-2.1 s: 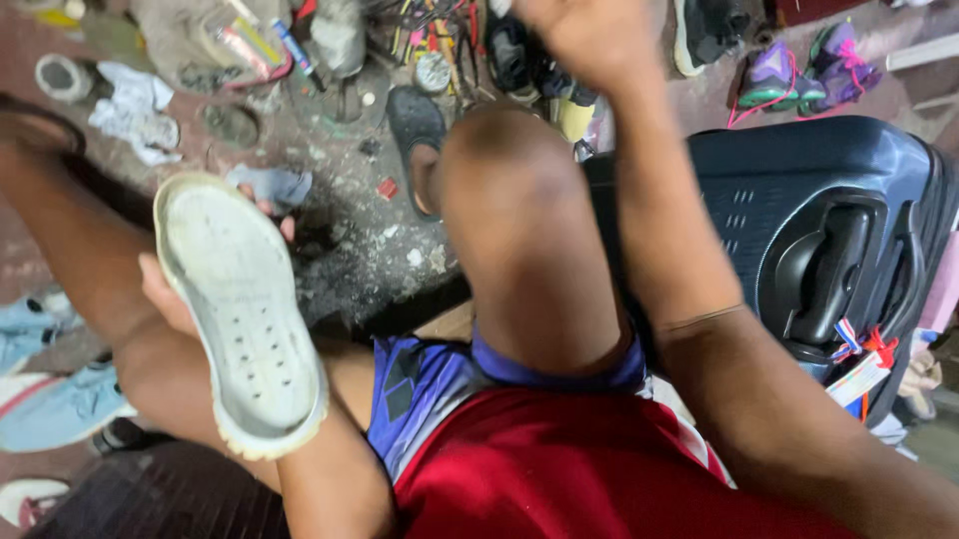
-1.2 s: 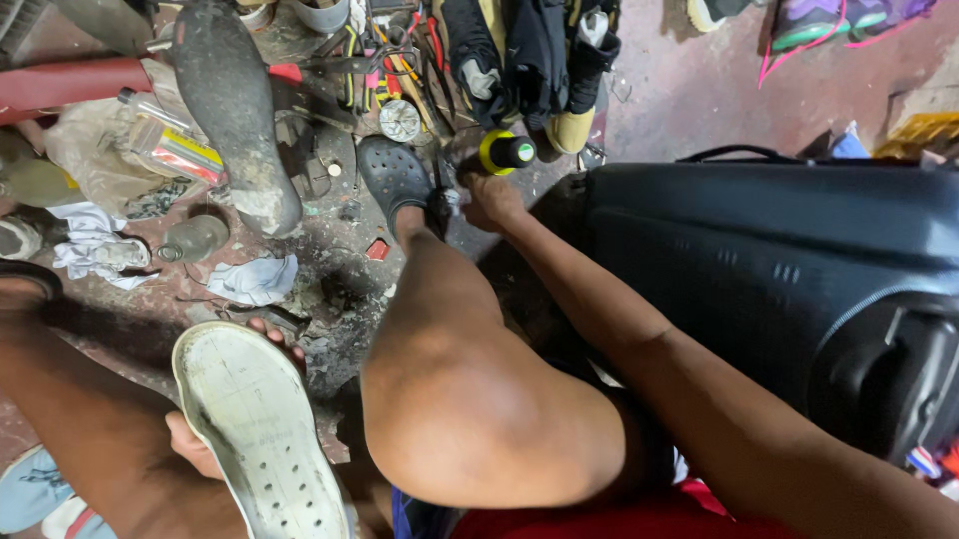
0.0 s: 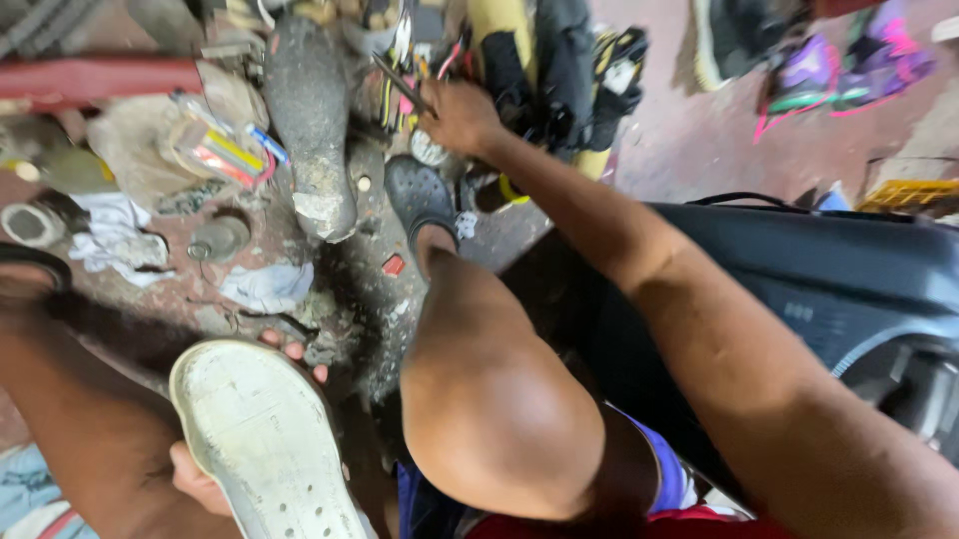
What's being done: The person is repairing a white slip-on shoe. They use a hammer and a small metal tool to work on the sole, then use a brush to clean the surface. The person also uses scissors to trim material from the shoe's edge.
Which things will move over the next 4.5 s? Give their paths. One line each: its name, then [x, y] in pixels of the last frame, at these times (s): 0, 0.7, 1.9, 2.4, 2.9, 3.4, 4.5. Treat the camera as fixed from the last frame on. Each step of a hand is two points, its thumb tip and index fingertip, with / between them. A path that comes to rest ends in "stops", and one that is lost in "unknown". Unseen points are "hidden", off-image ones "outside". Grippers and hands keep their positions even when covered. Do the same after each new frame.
white shoe sole: [270, 464] outside outside outside outside outside outside
metal scissors: [405, 87] [682, 453] outside outside outside outside outside
left hand: [156, 459]/[212, 350] outside/[508, 431] outside outside outside outside outside
right hand: [420, 117]/[423, 100] [731, 398]/[680, 383] outside outside outside outside outside

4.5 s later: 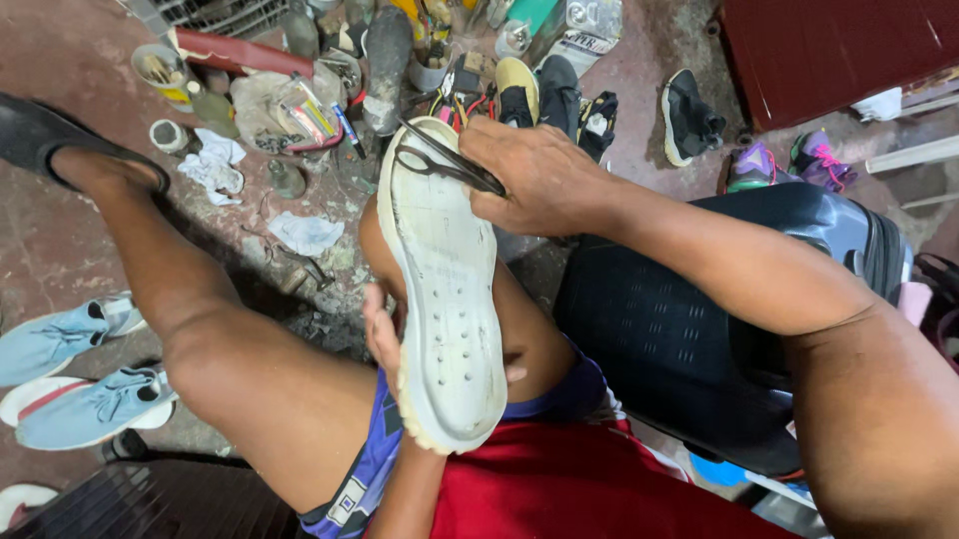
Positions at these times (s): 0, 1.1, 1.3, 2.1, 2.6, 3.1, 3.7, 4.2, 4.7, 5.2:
white shoe sole: [445, 284] [339, 134] [338, 134] [362, 135] [368, 137] [370, 126] [374, 118] [366, 117] [365, 122] [377, 131]
metal scissors: [462, 165] [465, 180] [450, 172] [429, 165] [439, 190] [440, 166] [446, 176] [441, 155] stops
left hand: [521, 371]/[394, 309] [335, 120]/[322, 72] [256, 99]/[322, 62] [305, 59]/[340, 40] [311, 64]/[370, 74] [310, 87]/[367, 84] [317, 93]/[367, 83] [308, 91]/[361, 85] [302, 94]/[369, 83] [312, 83]/[384, 84]
right hand: [470, 202]/[470, 166] [484, 193]/[490, 166] [468, 186]/[469, 155] [450, 184]/[451, 156] [451, 187]/[452, 161] [452, 183]/[447, 150] [455, 178]/[459, 160] [450, 177]/[458, 153] [458, 165]/[457, 137] [468, 160]/[465, 136]

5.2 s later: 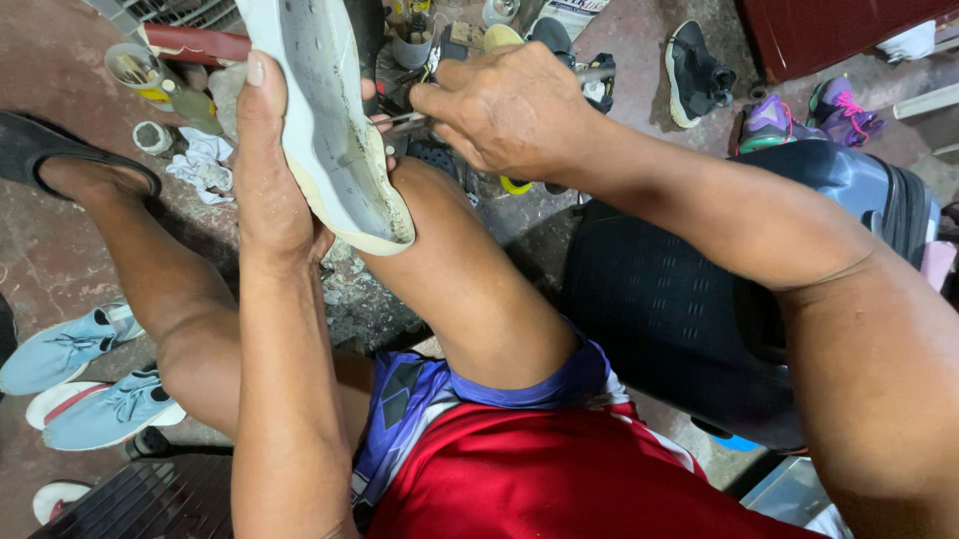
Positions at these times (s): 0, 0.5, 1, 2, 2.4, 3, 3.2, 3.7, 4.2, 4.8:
metal scissors: [412, 120] [410, 139] [404, 132] [410, 147] [415, 134] [405, 139] [406, 149] [417, 165] [412, 158] [407, 128]
left hand: [242, 56]/[337, 52] [237, 55]/[337, 53] [241, 52]/[334, 51] [232, 69]/[326, 52] [239, 98]/[322, 47] [236, 68]/[325, 51] [247, 72]/[325, 51] [254, 74]/[335, 60] stops
right hand: [441, 130]/[433, 103] [431, 136]/[430, 113] [427, 149]/[424, 118] [431, 159]/[427, 134] [441, 158]/[444, 129] [430, 157]/[428, 133] [436, 162]/[430, 135] [433, 163]/[425, 140] [434, 169]/[429, 146] [432, 152]/[432, 130]

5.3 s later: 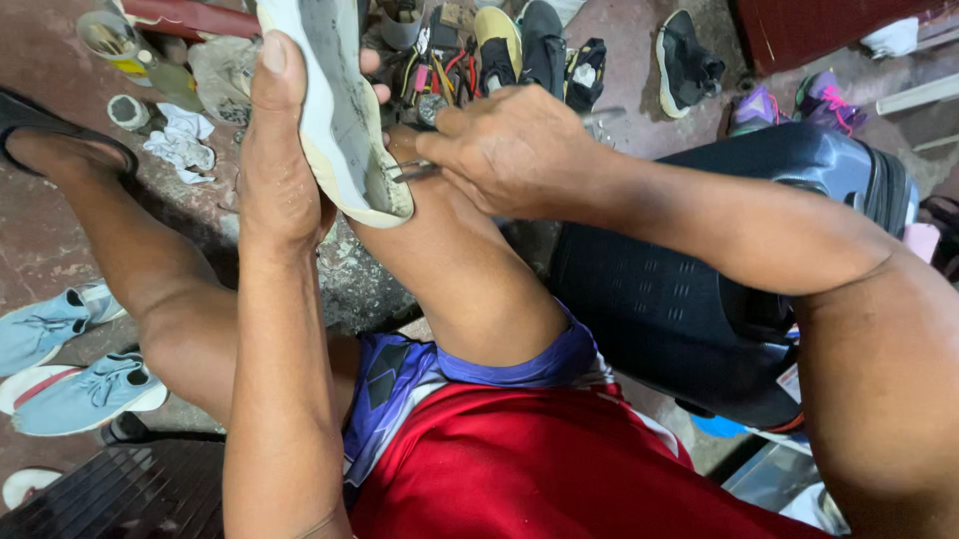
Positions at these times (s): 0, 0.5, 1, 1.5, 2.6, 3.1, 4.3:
metal scissors: [423, 169] [425, 157] [408, 144] [424, 168] [413, 130] [426, 159] [423, 166]
left hand: [263, 63]/[335, 29] [270, 55]/[346, 34] [274, 50]/[351, 28] [272, 47]/[350, 41] [271, 50]/[343, 21] [284, 52]/[360, 41] [284, 60]/[345, 34]
right hand: [445, 166]/[410, 133] [440, 162]/[420, 138] [433, 157]/[433, 137] [438, 165]/[417, 145] [435, 154]/[421, 125] [441, 167]/[429, 138] [444, 175]/[427, 149]

